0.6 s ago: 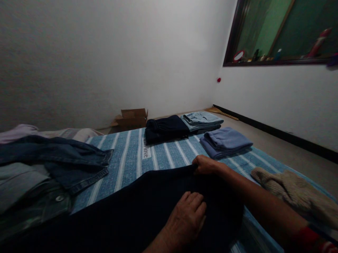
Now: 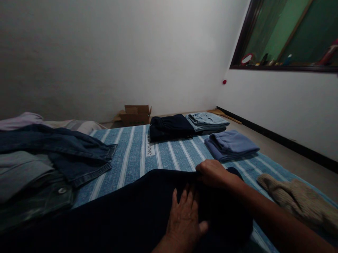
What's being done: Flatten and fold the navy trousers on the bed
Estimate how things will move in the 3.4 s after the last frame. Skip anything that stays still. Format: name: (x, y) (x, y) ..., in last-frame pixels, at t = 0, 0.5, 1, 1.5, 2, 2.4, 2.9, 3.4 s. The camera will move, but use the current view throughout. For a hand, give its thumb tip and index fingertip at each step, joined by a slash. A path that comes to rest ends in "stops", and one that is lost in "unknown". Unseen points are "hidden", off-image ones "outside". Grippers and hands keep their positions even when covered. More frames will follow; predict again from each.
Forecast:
navy trousers: (145, 212) (144, 213) (141, 217) (140, 218) (140, 218) (140, 219) (141, 218) (141, 222)
left hand: (211, 220)/(200, 190) (210, 220)/(197, 193) (211, 221)/(197, 192) (210, 221)/(195, 191) (209, 219)/(191, 188) (210, 220)/(191, 189) (209, 217)/(194, 192) outside/(215, 252)
right hand: (200, 177)/(200, 175) (184, 181)/(190, 176) (182, 183)/(183, 180) (178, 185)/(176, 181) (175, 182)/(174, 179) (175, 180)/(177, 178) (212, 191)/(214, 198) outside

